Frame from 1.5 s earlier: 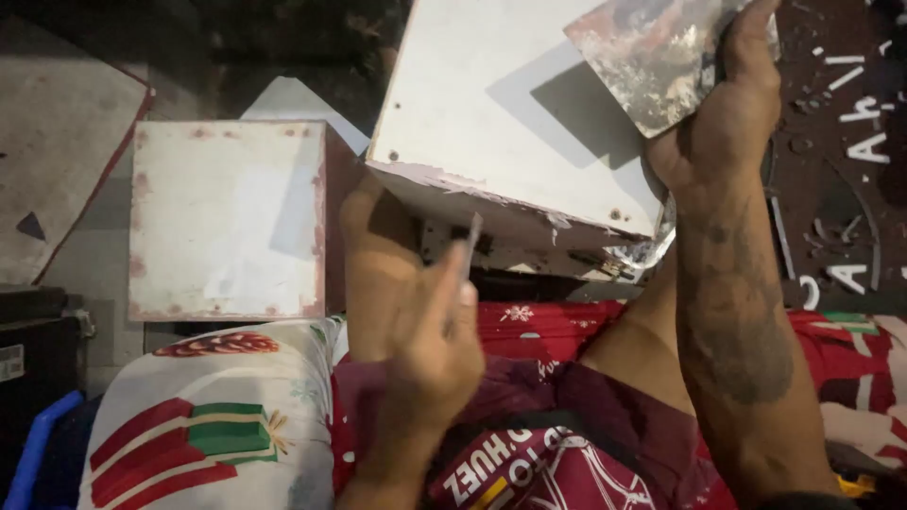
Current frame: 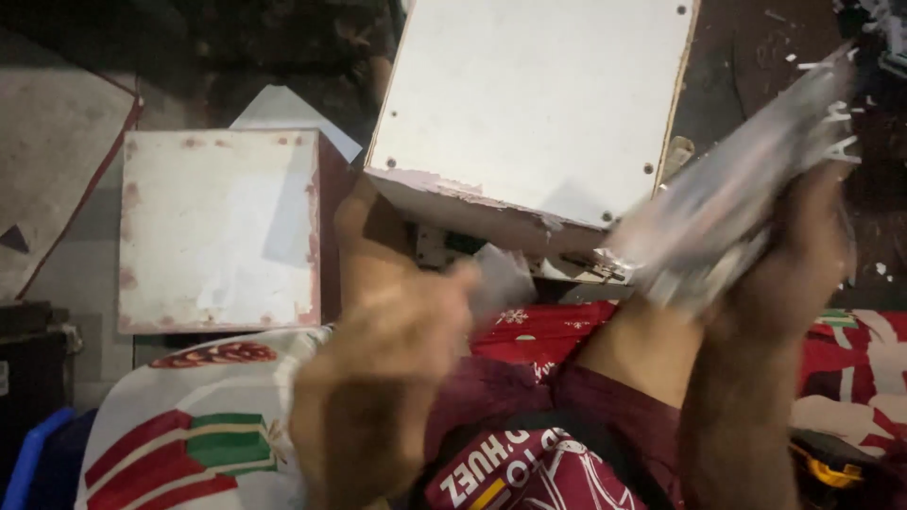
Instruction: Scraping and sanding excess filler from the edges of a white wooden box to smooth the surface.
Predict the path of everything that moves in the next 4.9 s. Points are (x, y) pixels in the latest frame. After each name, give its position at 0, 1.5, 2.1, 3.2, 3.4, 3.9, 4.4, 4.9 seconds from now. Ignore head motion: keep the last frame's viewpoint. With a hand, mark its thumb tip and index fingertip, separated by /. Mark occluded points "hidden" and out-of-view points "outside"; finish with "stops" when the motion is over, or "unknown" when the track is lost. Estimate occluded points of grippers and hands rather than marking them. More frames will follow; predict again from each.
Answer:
small metal scraper blade: (493, 283) (461, 151) (320, 90) (472, 360) (410, 333) (447, 252) (425, 238) (521, 253)
filler-smeared metal plate: (730, 191) (663, 86) (669, 87) (577, 387) (628, 336) (743, 292) (722, 253) (706, 249)
left hand: (460, 296)/(450, 296) (424, 179)/(445, 186) (254, 121)/(335, 130) (457, 365)/(456, 345) (400, 344)/(389, 342) (464, 279)/(451, 246) (444, 236)/(421, 206) (534, 251)/(535, 227)
right hand: (843, 178)/(779, 141) (760, 45)/(694, 35) (768, 47)/(698, 35) (585, 348)/(547, 322) (695, 295)/(682, 223) (814, 297)/(784, 237) (784, 234)/(735, 217) (765, 223)/(716, 206)

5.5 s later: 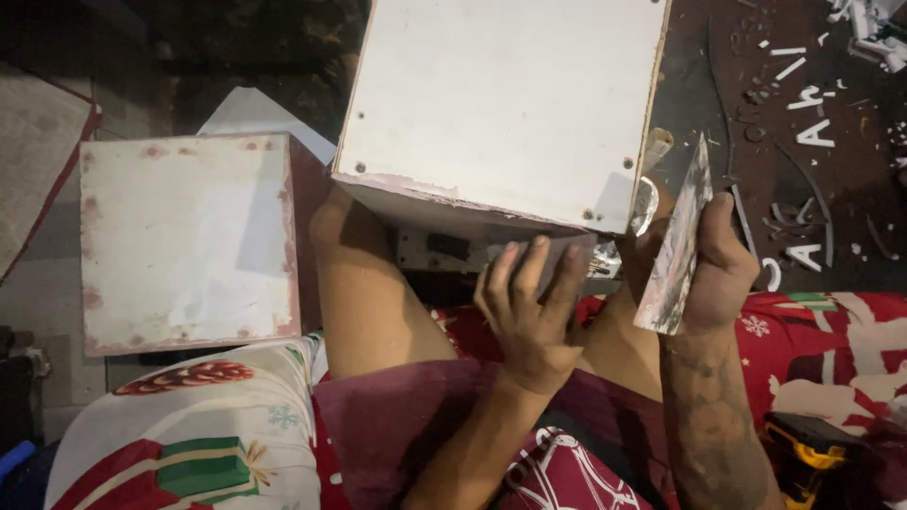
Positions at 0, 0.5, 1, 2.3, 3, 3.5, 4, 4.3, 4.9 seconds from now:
small metal scraper blade: (553, 266) (472, 335) (521, 327) (549, 294) (548, 261) (542, 271) (525, 259) (506, 249) (461, 260)
filler-smeared metal plate: (677, 244) (643, 312) (625, 318) (818, 187) (620, 74) (617, 76) (617, 71) (621, 79) (633, 88)
left hand: (592, 288)/(578, 252) (470, 368)/(469, 309) (506, 370)/(541, 332) (553, 349)/(591, 305) (582, 266)/(603, 252) (571, 281)/(589, 267) (532, 279)/(570, 256) (514, 253)/(554, 240) (473, 254)/(517, 236)
right hand: (725, 204)/(681, 206) (721, 288)/(690, 241) (699, 291)/(655, 199) outside/(871, 149) (719, 41)/(643, 20) (715, 46)/(642, 18) (714, 45)/(644, 14) (721, 42)/(648, 9) (724, 55)/(652, 25)

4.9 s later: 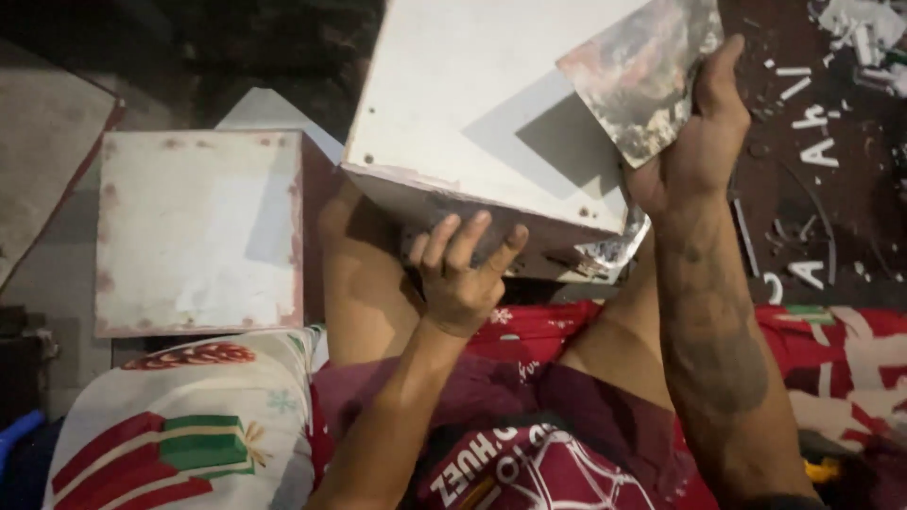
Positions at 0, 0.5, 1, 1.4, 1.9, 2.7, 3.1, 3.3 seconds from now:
small metal scraper blade: (468, 244) (469, 225) (442, 204) (445, 224) (442, 220) (547, 256) (549, 241) (569, 250)
filler-smeared metal plate: (645, 78) (650, 56) (647, 57) (650, 57) (644, 58) (647, 45) (637, 50) (637, 52)
left hand: (479, 239)/(524, 220) (469, 244)/(503, 228) (449, 211)/(487, 194) (449, 244)/(479, 213) (468, 245)/(457, 212) (553, 278)/(579, 242) (571, 272)/(585, 224) (591, 277)/(611, 233)
right hand: (736, 47)/(667, 17) (740, 37)/(672, 0) (735, 36)/(668, 5) (745, 37)/(678, 2) (741, 38)/(677, 4) (740, 27)/outside stops

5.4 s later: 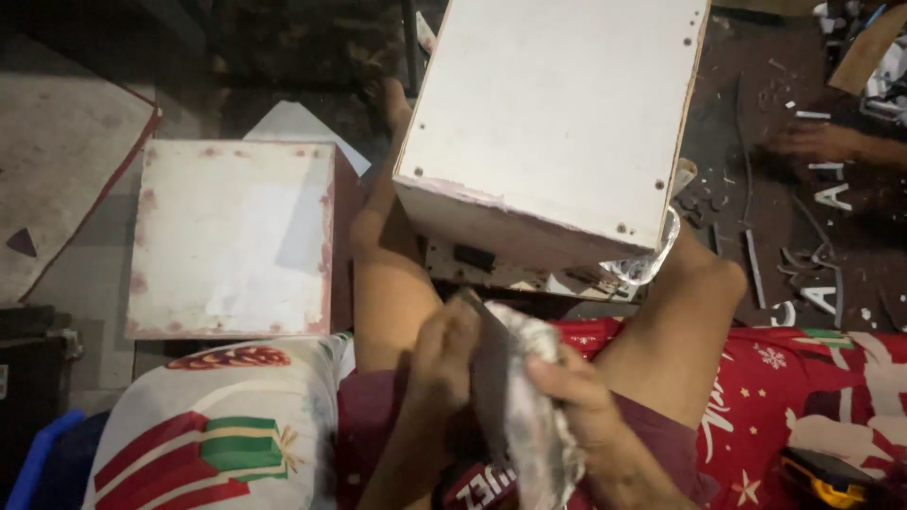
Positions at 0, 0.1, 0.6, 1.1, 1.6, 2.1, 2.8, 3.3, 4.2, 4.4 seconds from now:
large white wooden box: (553, 120) (553, 120) (553, 120) (553, 120) (553, 120) (553, 120) (534, 79) (498, 70) (494, 101) (492, 113)
small metal scraper blade: (485, 368) (498, 393) (470, 394) (469, 369) (274, 295) (362, 70) (340, 91) (328, 152) (288, 180) (217, 61)
filler-smeared metal plate: (539, 411) (560, 396) (595, 309) (563, 363) (646, 355) (738, 161) (646, 124) (632, 65) (725, 45) (792, 171)
left hand: (461, 318)/(486, 330) (474, 343)/(488, 347) (445, 405)/(437, 345) (439, 379)/(436, 340) (261, 320)/(248, 264) (372, 96)/(391, 98) (354, 130)/(374, 135) (363, 187)/(373, 188) (338, 219)/(371, 184) (246, 87)/(265, 62)
right hand: (534, 374)/(506, 355) (559, 347)/(553, 309) (650, 327)/(598, 331) (570, 388)/(562, 393) (702, 331)/(682, 281) (806, 157)/(763, 104) (721, 96)/(684, 86) (694, 8)/(648, 12) (767, 18)/(736, 11) (820, 162)/(783, 128)

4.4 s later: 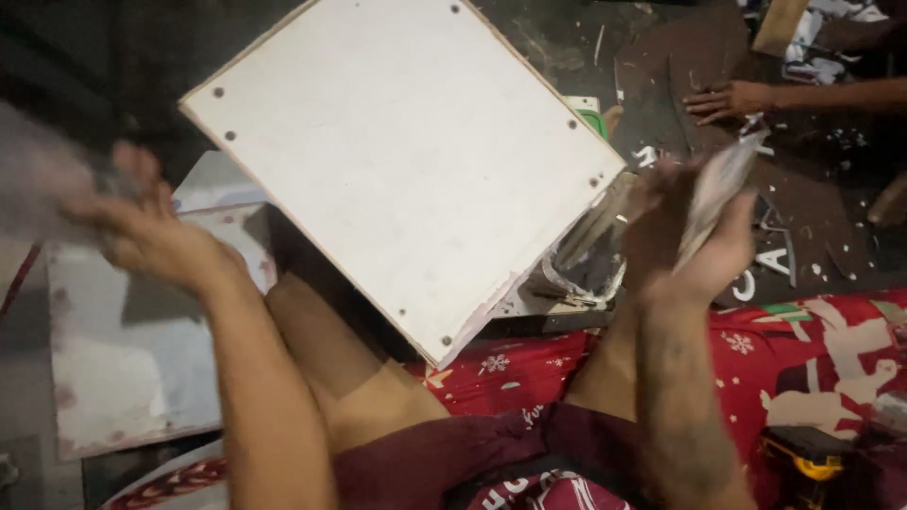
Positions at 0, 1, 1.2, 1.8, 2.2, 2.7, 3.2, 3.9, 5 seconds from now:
large white wooden box: (404, 163) (409, 142) (421, 127) (430, 143) (452, 148) stops
small metal scraper blade: (50, 184) (89, 198) (112, 214) (140, 300) (97, 326) (590, 331) (539, 399) (592, 86) (609, 60)
filler-smeared metal plate: (719, 198) (608, 209) (615, 180) (630, 164) (719, 232) (662, 328) (665, 339) (550, 418) (476, 347)
left hand: (91, 212)/(121, 160) (140, 223)/(166, 156) (160, 245)/(174, 164) (195, 317)/(255, 274) (204, 384)/(181, 379) (551, 384)/(590, 336) (515, 427)/(501, 346) (559, 113)/(604, 65) (568, 66)/(573, 65)
right hand: (745, 185)/(703, 155) (659, 184)/(609, 152) (667, 157)/(618, 130) (680, 140)/(632, 115) (776, 219)/(749, 172) (703, 319)/(668, 280) (719, 355)/(687, 333) (545, 431)/(525, 399) (492, 368)/(479, 344)

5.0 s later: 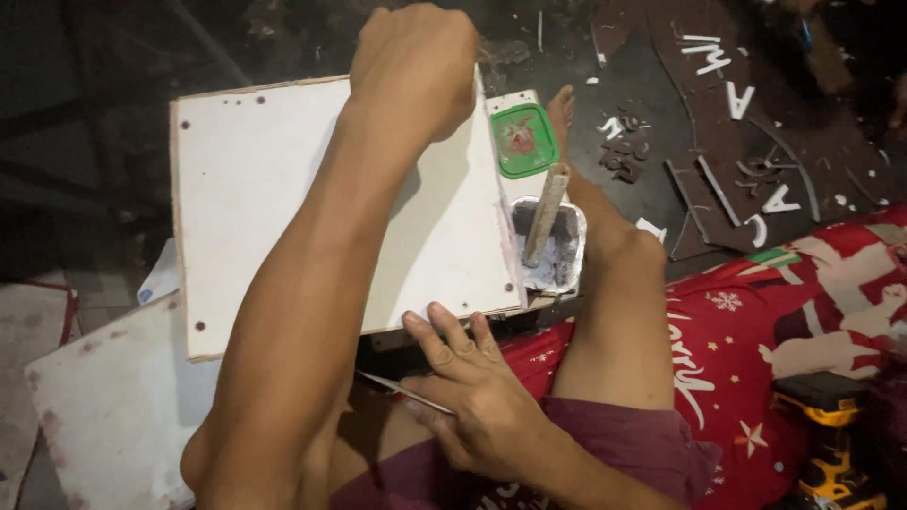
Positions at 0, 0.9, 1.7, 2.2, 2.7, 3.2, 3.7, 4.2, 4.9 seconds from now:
small metal scraper blade: (478, 68) (460, 73) (441, 123) (418, 180) (461, 432) (422, 427) (440, 458) (405, 311) (412, 293)
filler-smeared metal plate: (404, 392) (401, 391) (403, 388) (432, 464) (536, 411) (595, 387) (537, 429) (483, 420) (475, 394)
left hand: (438, 86)/(444, 82) (427, 111)/(447, 103) (448, 102)/(458, 95) (351, 246)/(399, 187) (464, 497)/(492, 471) (410, 482)/(416, 438) (432, 466)/(425, 414) (446, 373)/(459, 306) (447, 347)/(449, 308)
right hand: (423, 411)/(407, 389) (424, 408)/(407, 388) (425, 408)/(412, 390) (445, 473)/(408, 441) (577, 389)/(547, 370) (649, 383)/(609, 367) (548, 436)/(538, 423) (477, 431)/(456, 414) (458, 400)/(444, 382)

